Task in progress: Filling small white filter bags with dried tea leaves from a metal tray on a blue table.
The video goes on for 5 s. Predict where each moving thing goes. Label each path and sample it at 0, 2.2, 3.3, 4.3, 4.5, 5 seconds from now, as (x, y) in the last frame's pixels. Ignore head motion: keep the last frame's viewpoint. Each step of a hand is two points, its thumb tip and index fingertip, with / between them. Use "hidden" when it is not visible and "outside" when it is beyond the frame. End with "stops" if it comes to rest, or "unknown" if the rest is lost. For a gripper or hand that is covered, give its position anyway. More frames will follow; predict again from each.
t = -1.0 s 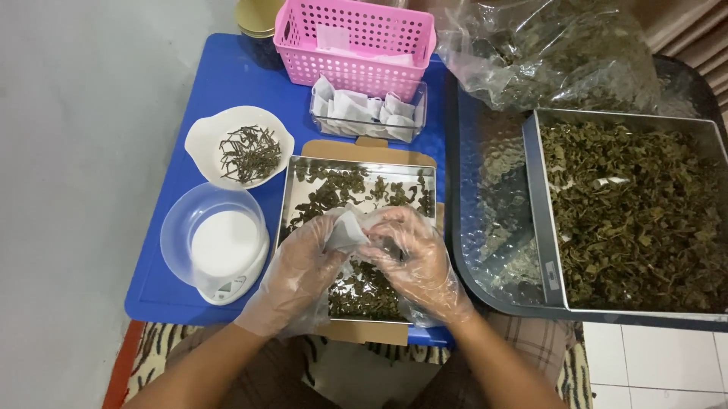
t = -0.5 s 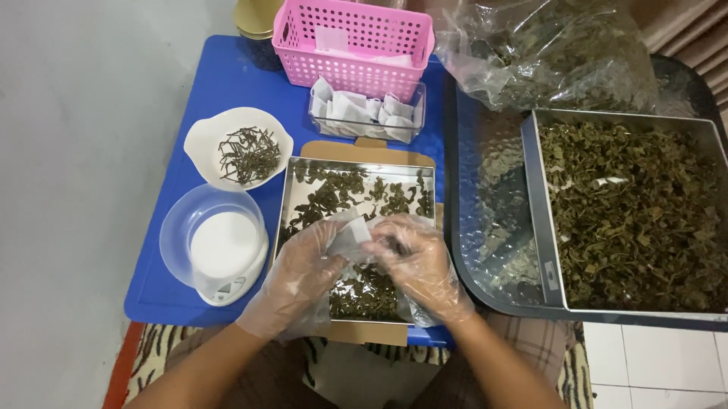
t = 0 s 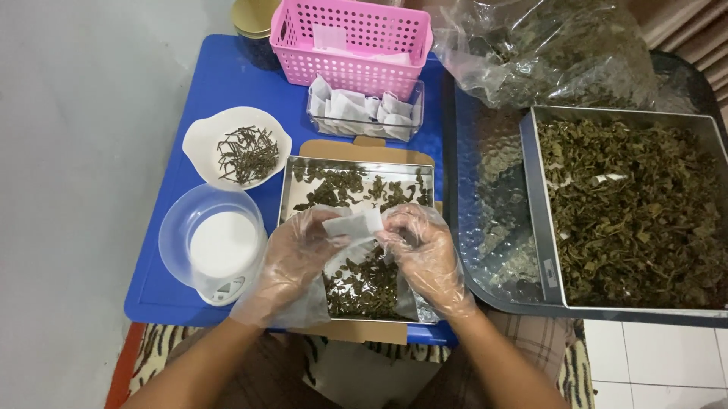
small white filter bag: (353, 225) (322, 198) (353, 236) (352, 239) (352, 240) (348, 231)
left hand: (315, 222)/(320, 211) (323, 209)/(317, 197) (341, 254)/(348, 226) (336, 248)/(336, 249) (346, 242)/(352, 237) (357, 240)/(352, 229)
right hand: (374, 236)/(383, 226) (358, 239)/(358, 239) (379, 233)/(384, 227) (370, 236)/(393, 231) (370, 241)/(393, 231) (364, 239)/(379, 222)

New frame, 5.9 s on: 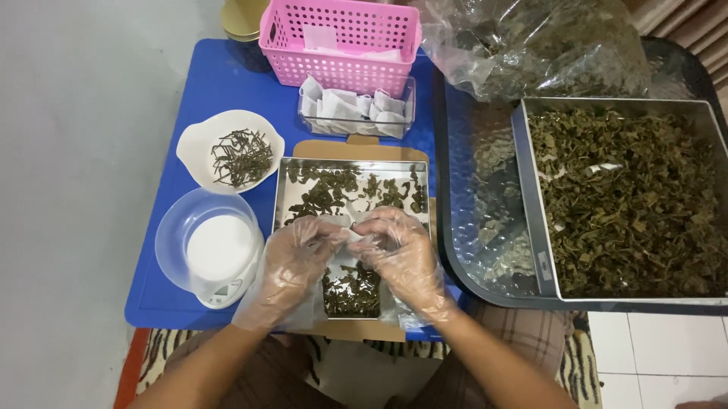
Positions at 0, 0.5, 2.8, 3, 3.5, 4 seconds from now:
small white filter bag: (347, 239) (342, 254) (216, 265) (200, 267) stops
left hand: (340, 235)/(341, 235) (340, 251)/(336, 240) (351, 327)/(358, 307) (343, 326)/(352, 307) (352, 314)/(356, 309) (353, 312)/(355, 311)
right hand: (350, 247)/(357, 228) (361, 252)/(356, 252) (217, 232)/(212, 226) (204, 217)/(195, 200) (205, 189)/(182, 184) (202, 200)/(183, 200)

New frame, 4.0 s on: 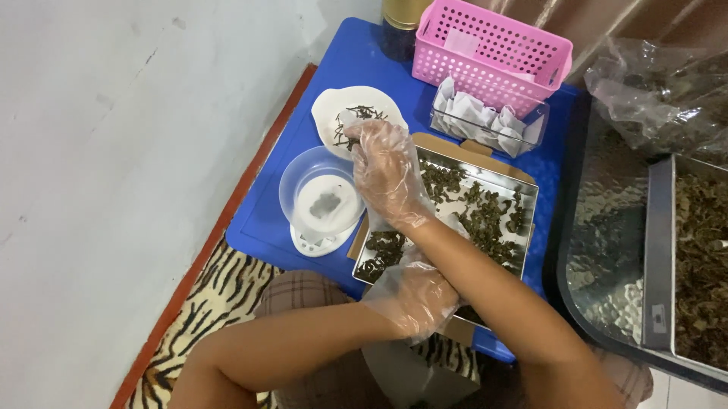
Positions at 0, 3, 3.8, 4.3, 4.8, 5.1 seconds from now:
left hand: (453, 294)/(450, 295) (442, 284)/(457, 280) (457, 294)/(465, 263) (426, 261)/(426, 252) (436, 293)/(438, 281) (427, 269)/(444, 261)
right hand: (361, 145)/(351, 139) (340, 189)/(325, 185) (371, 160)/(359, 150) (352, 162)/(359, 166) (345, 173)/(345, 176) (336, 180)/(344, 177)

